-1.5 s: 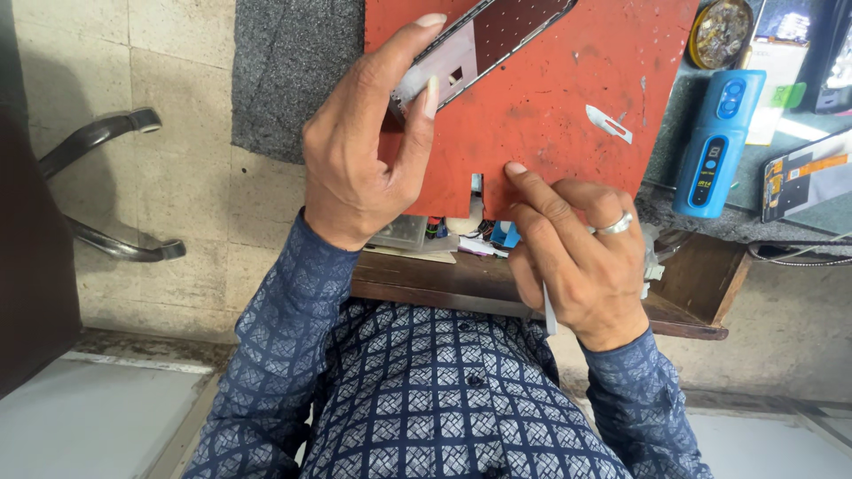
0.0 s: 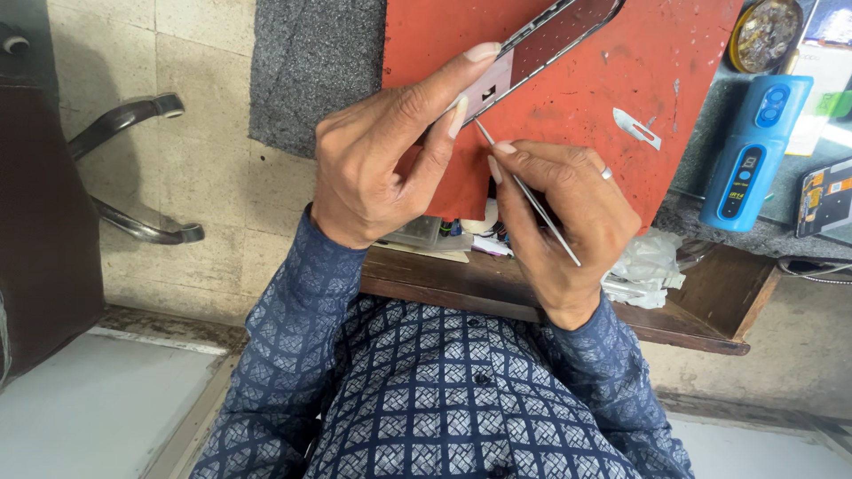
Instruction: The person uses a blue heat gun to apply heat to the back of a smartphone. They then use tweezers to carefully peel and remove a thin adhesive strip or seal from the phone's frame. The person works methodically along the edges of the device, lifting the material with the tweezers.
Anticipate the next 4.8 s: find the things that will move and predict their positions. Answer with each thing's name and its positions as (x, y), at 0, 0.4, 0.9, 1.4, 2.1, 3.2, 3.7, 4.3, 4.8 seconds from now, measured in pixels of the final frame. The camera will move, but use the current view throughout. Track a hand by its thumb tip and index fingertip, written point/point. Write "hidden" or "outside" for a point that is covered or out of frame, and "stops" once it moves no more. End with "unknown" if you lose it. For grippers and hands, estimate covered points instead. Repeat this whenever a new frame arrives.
left hand: (456, 101)/(470, 55) (454, 98)/(472, 53) (455, 97)/(467, 49) (452, 94)/(461, 49) (450, 94)/(452, 45) (450, 97)/(451, 48) (455, 100)/(467, 58) stops
right hand: (497, 162)/(506, 151) (504, 162)/(512, 152) (507, 156)/(515, 150) (506, 163)/(513, 159) (499, 166)/(509, 162) (502, 159)/(512, 155) (502, 163)/(512, 153) (500, 162)/(511, 161) (512, 149)/(525, 148)

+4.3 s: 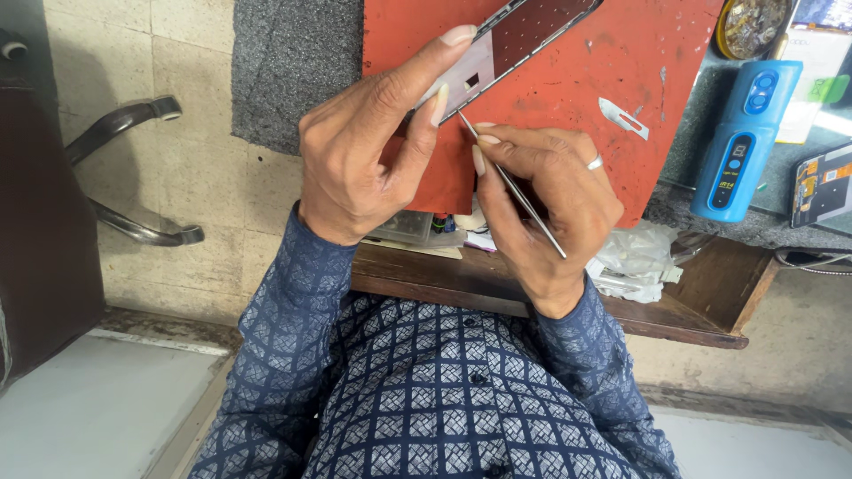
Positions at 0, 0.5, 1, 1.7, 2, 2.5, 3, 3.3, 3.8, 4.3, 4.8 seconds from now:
metal tweezers: (513, 185) (527, 177) stops
right hand: (486, 155)/(495, 153) (497, 141)/(509, 140) stops

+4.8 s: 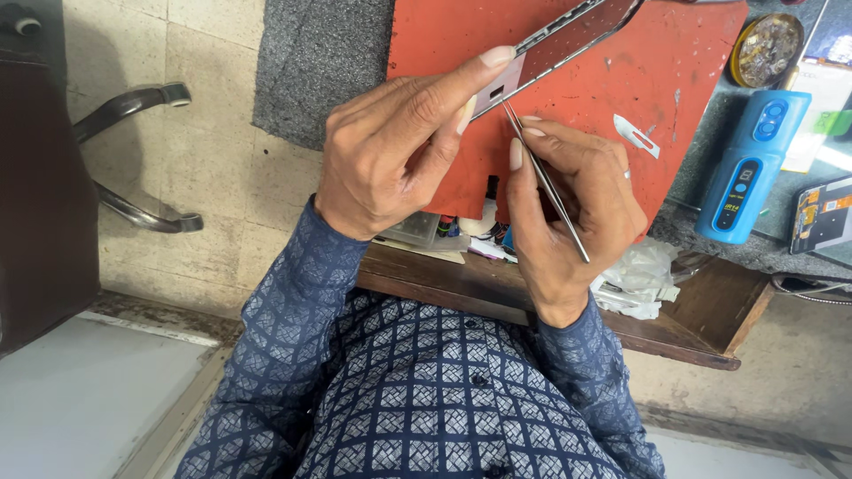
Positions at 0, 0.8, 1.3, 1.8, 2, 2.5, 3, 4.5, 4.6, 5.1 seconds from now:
metal tweezers: (546, 182) (541, 181) (550, 196) (525, 213) (513, 256) (573, 251) (544, 185) (532, 192) stops
left hand: (469, 101)/(489, 57) (469, 106)/(487, 62) (459, 100)/(479, 62) (458, 99)/(477, 61) (458, 100)/(476, 59) (459, 95)/(472, 43) (456, 89)/(463, 41) (467, 99)/(483, 55) stops
right hand: (520, 147)/(533, 144) (517, 145)/(525, 142) (526, 158)/(532, 162) (515, 174)/(519, 167) (510, 200)/(512, 171) (539, 217)/(551, 208) (517, 165)/(531, 155) (506, 161)/(517, 159) stops

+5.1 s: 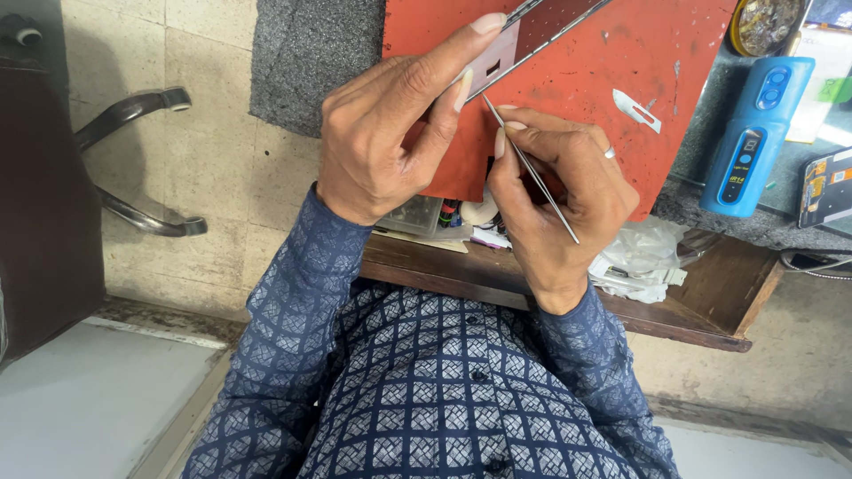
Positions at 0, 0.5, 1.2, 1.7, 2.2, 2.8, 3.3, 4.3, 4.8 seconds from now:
smartphone frame, black and silver: (526, 32) (532, 38) (531, 45) (529, 43) (535, 37) (540, 36) (540, 29) (547, 29) (535, 34)
metal tweezers: (531, 168) (534, 168) (524, 176) (522, 180) (544, 163) (548, 164) (592, 142) (660, 108) (615, 134)
left hand: (458, 77)/(479, 29) (469, 87)/(494, 40) (468, 101)/(502, 57) (470, 90)/(498, 43) (475, 80)/(501, 34) (466, 78)/(492, 35) (470, 74)/(490, 32) (468, 69)/(488, 21) (465, 72)/(481, 16)
right hand: (506, 138)/(517, 140) (507, 137)/(521, 141) (498, 141)/(512, 145) (494, 147)/(509, 150) (505, 142)/(516, 143) (508, 139)/(520, 141) (541, 116)/(552, 120) (597, 76)/(603, 79) (566, 95)/(584, 101)

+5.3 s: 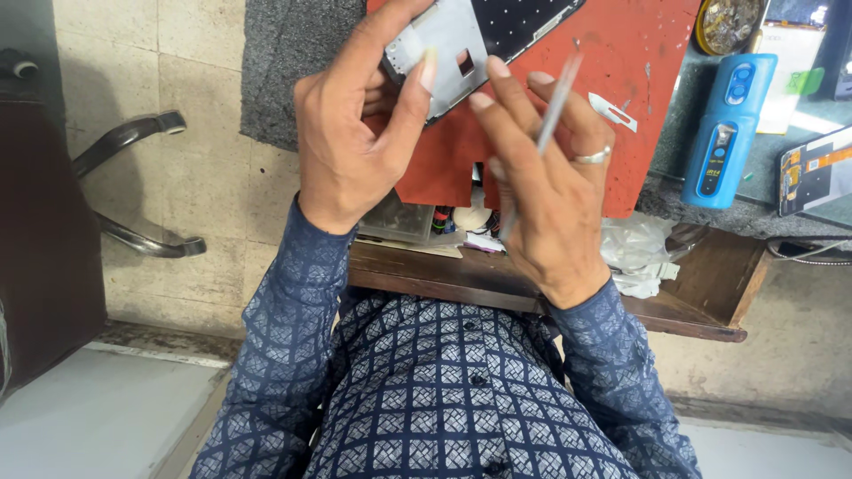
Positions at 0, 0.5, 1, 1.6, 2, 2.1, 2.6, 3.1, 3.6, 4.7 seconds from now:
smartphone frame, black and silver: (493, 24) (488, 34) (484, 28) (481, 38) (505, 69) (504, 69) (527, 56) (478, 170) (422, 95) (395, 46)
metal tweezers: (549, 126) (509, 147) (480, 188) (549, 148) (576, 131) (574, 135) (594, 126) (626, 117) (640, 161) (525, 197)
left hand: (427, 66)/(414, 8) (426, 78)/(425, 19) (424, 67)/outside (428, 103)/(409, 25) (441, 129)/(431, 51) (441, 130)/(430, 50) (459, 139)/(425, 71) (408, 108)/(416, 27) (351, 53)/(342, 22) (291, 61)/outside
right hand: (502, 151)/(486, 96) (477, 167)/(458, 124) (445, 201)/(440, 171) (457, 166)/(490, 111) (512, 126)/(513, 116) (517, 125)/(514, 118) (495, 150)/(520, 95) (541, 169)/(563, 72) (734, 184)/(623, 126) (494, 176)/(504, 166)

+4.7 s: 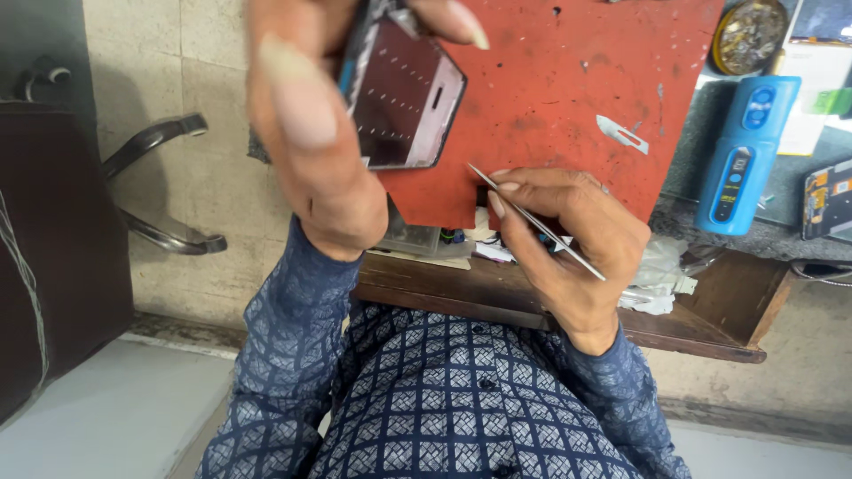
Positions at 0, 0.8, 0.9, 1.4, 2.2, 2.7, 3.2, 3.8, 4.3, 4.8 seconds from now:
smartphone frame, black and silver: (403, 96) (406, 90) (404, 89) (407, 90) (416, 104) (409, 117) (403, 73) (402, 55) (399, 52) (397, 50)
metal tweezers: (537, 222) (496, 214) (494, 213) (492, 212) (538, 179) (525, 198) (534, 167) (526, 171) (521, 176) (510, 186)
left hand: (296, 130)/outside (324, 72)/(493, 36) (320, 71)/(490, 38) (352, 76)/(497, 51) (352, 74)/(499, 60) (326, 73)/(477, 54) (307, 48)/outside (338, 55)/outside unknown
right hand: (505, 200)/(515, 191) (464, 200)/(470, 191) (463, 199)/(469, 190) (458, 197)/(466, 189) (508, 154)/(514, 159) (496, 172)/(501, 172) (502, 142)/(514, 148) (499, 147)/(509, 153) (497, 154)/(505, 154) (490, 162)/(491, 163)

